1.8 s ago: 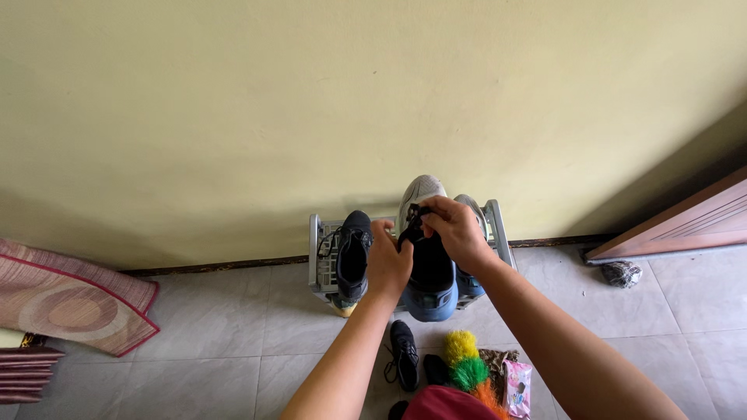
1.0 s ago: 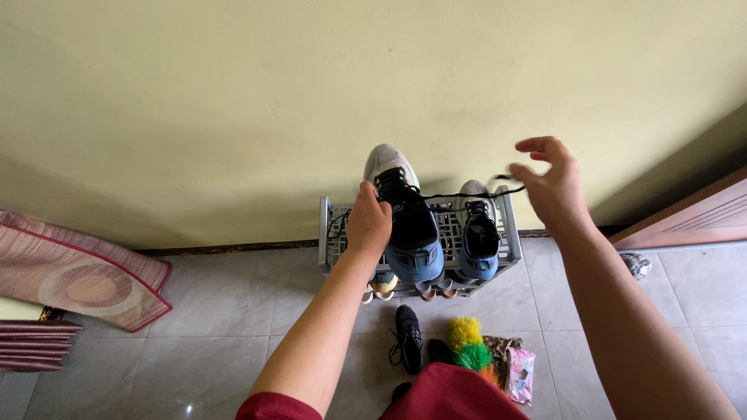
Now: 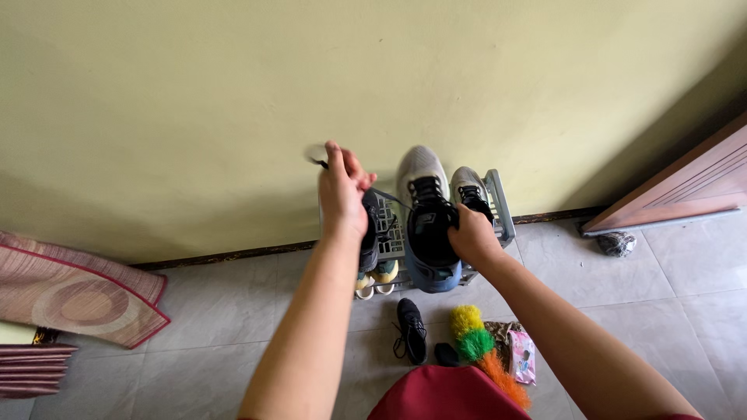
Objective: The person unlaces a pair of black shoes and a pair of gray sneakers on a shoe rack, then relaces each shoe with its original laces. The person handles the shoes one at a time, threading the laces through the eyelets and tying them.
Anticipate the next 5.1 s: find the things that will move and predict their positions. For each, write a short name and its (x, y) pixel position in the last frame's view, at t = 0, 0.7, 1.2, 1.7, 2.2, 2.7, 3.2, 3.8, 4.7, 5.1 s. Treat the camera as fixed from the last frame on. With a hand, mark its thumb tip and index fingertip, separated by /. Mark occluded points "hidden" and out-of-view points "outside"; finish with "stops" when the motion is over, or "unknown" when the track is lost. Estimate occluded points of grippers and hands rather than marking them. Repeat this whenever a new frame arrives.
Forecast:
gray sneaker with blue heel: (428, 219) (432, 188) (437, 153) (435, 154) (423, 149) (427, 146) (418, 154) (424, 158) (432, 161) (431, 147)
black shoelace: (414, 192) (432, 168) (438, 143) (440, 133) (436, 124) (445, 119) (441, 122) (447, 131) (434, 136) (438, 130)
left hand: (330, 147)/(351, 171) (417, 194)/(398, 176) (424, 172)/(402, 139) (415, 167)/(401, 133) (403, 157)/(389, 132) (403, 161)/(391, 139) (396, 163)/(388, 148) (402, 162)/(399, 152) (416, 163)/(407, 148) (406, 163)/(400, 155)
right hand: (454, 225)/(455, 210) (454, 198)/(457, 189) (440, 163)/(439, 155) (458, 116)/(455, 124) (449, 105)/(465, 117) (488, 73)/(491, 90) (489, 80)/(491, 107) (468, 91)/(462, 102) (443, 159)/(445, 153) (450, 118)/(452, 129)

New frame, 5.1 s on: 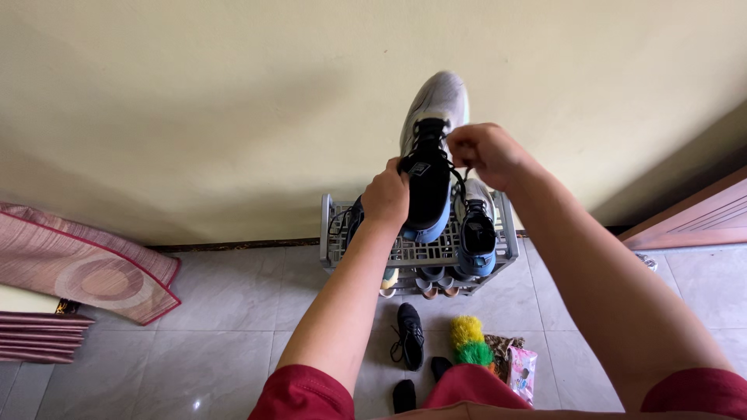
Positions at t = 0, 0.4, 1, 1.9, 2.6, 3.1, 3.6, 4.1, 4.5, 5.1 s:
gray sneaker with blue heel: (431, 157) (429, 166) (420, 159) (427, 167) (434, 167) (436, 171) (433, 182) (419, 178) (424, 181) (411, 191)
black shoelace: (437, 142) (431, 145) (426, 142) (432, 144) (432, 141) (431, 147) (420, 159) (423, 158) (424, 147) (447, 167)
left hand: (404, 172)/(399, 163) (404, 178)/(398, 175) (388, 180)/(386, 177) (406, 172)/(398, 174) (413, 173)/(404, 171) (415, 179)/(409, 177) (409, 188)/(404, 185) (395, 190)/(392, 191) (395, 198)/(392, 197) (388, 198)/(386, 204)
right hand: (451, 131)/(451, 143) (435, 138)/(435, 153) (449, 108)/(435, 118) (451, 148)/(465, 133) (440, 158)/(436, 155) (443, 160)/(439, 160) (419, 148)/(410, 147) (433, 141)/(432, 140) (474, 79)/(471, 89) (477, 127)/(488, 141)

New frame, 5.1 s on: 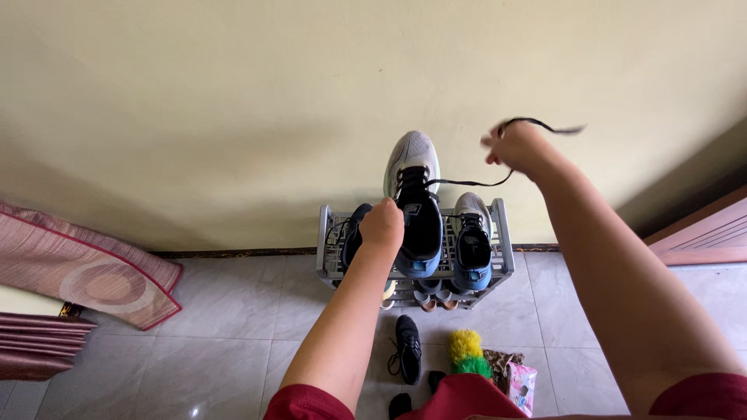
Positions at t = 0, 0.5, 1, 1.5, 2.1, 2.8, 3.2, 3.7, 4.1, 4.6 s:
gray sneaker with blue heel: (414, 203) (430, 196) (437, 191) (428, 200) (429, 199) (433, 190) (429, 192) (423, 190) (409, 203) (422, 182)
black shoelace: (449, 180) (427, 174) (434, 171) (432, 176) (433, 175) (444, 173) (449, 170) (444, 160) (434, 180) (423, 161)
left hand: (391, 209)/(389, 215) (410, 207)/(406, 208) (414, 201)/(407, 203) (408, 202)/(404, 205) (411, 204)/(405, 205) (400, 203)/(397, 199) (398, 199)/(397, 199) (391, 199)/(389, 197) (383, 205)/(381, 206) (399, 194)/(392, 196)
right hand: (479, 142)/(490, 155) (437, 195)/(435, 189) (440, 171)/(438, 177) (448, 196)/(455, 197) (447, 190)/(450, 194) (475, 129)/(449, 143) (499, 103)/(449, 127) (500, 123)/(465, 109) (501, 150)/(485, 155) (435, 182)/(433, 168)

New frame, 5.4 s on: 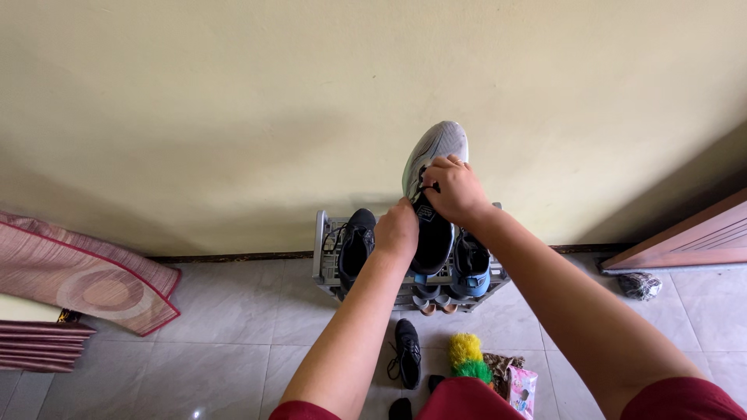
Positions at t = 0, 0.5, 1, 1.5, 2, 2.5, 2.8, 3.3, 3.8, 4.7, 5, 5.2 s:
gray sneaker with blue heel: (433, 198) (430, 191) (432, 201) (438, 211) (421, 215) (424, 212) (414, 208) (425, 191) stops
black shoelace: (425, 180) (429, 172) (431, 180) (424, 194) (436, 171) (463, 162) (457, 182) (429, 164) (431, 171) stops
left hand: (409, 213)/(406, 211) (405, 210)/(404, 209) (403, 212)/(402, 213) (411, 216)/(409, 215) (395, 223)/(395, 226) (387, 223)/(387, 226) (392, 212)/(388, 219) (408, 197)/(402, 203) (404, 206)/(402, 209) stops
right hand: (429, 191)/(430, 187) (450, 156)/(445, 166) (435, 169)/(440, 168) (418, 194)/(428, 193) (504, 111)/(503, 126) (570, 94)/(572, 104) (504, 124)/(491, 130) (439, 182)/(441, 176) (437, 172)/(433, 176) (448, 191)/(450, 190) (442, 207)/(440, 206) (448, 187)/(447, 186)

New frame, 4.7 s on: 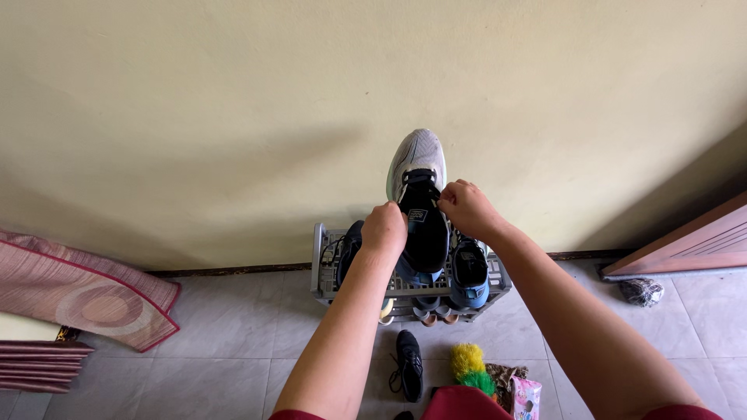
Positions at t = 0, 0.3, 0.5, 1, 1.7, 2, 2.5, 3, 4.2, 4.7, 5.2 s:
gray sneaker with blue heel: (419, 207) (418, 208) (417, 203) (420, 204) (428, 206) (426, 216) (415, 197) (421, 199) (421, 212) (420, 222) (435, 218)
black shoelace: (425, 178) (426, 184) (426, 180) (424, 178) (430, 176) (423, 182) (430, 172) (440, 174) (444, 184) (466, 196) (449, 193)
left hand: (400, 215)/(394, 220) (398, 214)/(393, 220) (398, 213)/(393, 218) (401, 213)/(397, 220) (402, 213)/(398, 214) (402, 218)/(397, 211) (388, 212)/(383, 191) (391, 213)/(388, 199) (386, 215)/(387, 215) (396, 223)/(394, 219) (409, 217)/(408, 217)
right hand: (441, 201)/(443, 200) (436, 217)/(434, 216) (442, 196)/(441, 195) (433, 197)/(434, 193) (442, 176)/(437, 188) (431, 185)/(429, 189) (446, 135)/(428, 148) (483, 118)/(443, 115) (499, 145)/(476, 124) (525, 105)/(505, 118) (464, 195)/(469, 197)

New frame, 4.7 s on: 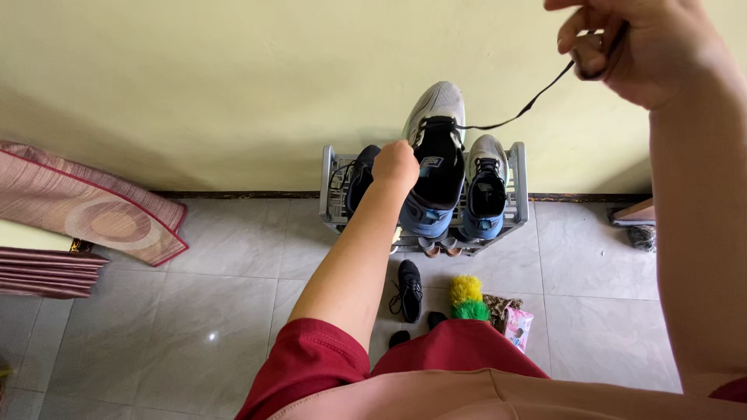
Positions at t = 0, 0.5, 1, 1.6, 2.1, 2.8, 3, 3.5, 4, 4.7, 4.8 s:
gray sneaker with blue heel: (434, 160) (451, 155) (454, 157) (459, 156) (451, 148) (428, 160) (417, 168) (415, 168) (437, 150) (439, 143) (443, 143)
black shoelace: (496, 123) (471, 126) (453, 124) (475, 110) (470, 100) (475, 85) (470, 104) (501, 107) (480, 133) (475, 126) (479, 122)
left hand: (408, 159)/(406, 155) (424, 152)/(421, 152) (427, 152)/(427, 148) (429, 155)/(430, 150) (414, 152)/(416, 145) (393, 160)/(394, 156) (392, 160)/(393, 157) (390, 166)/(386, 157) (418, 153)/(411, 135) (407, 152)/(404, 127) (408, 151)/(408, 127)
right hand: (589, 3)/(559, 22) (488, 129)/(493, 133) (457, 147)/(461, 145) (491, 89)/(484, 94) (511, 46)/(510, 60) (582, 6)/(580, 8) (545, 30)/(542, 52) outside/(601, 3) (461, 135)/(460, 132) (457, 107)/(450, 113) (456, 131)/(459, 128)

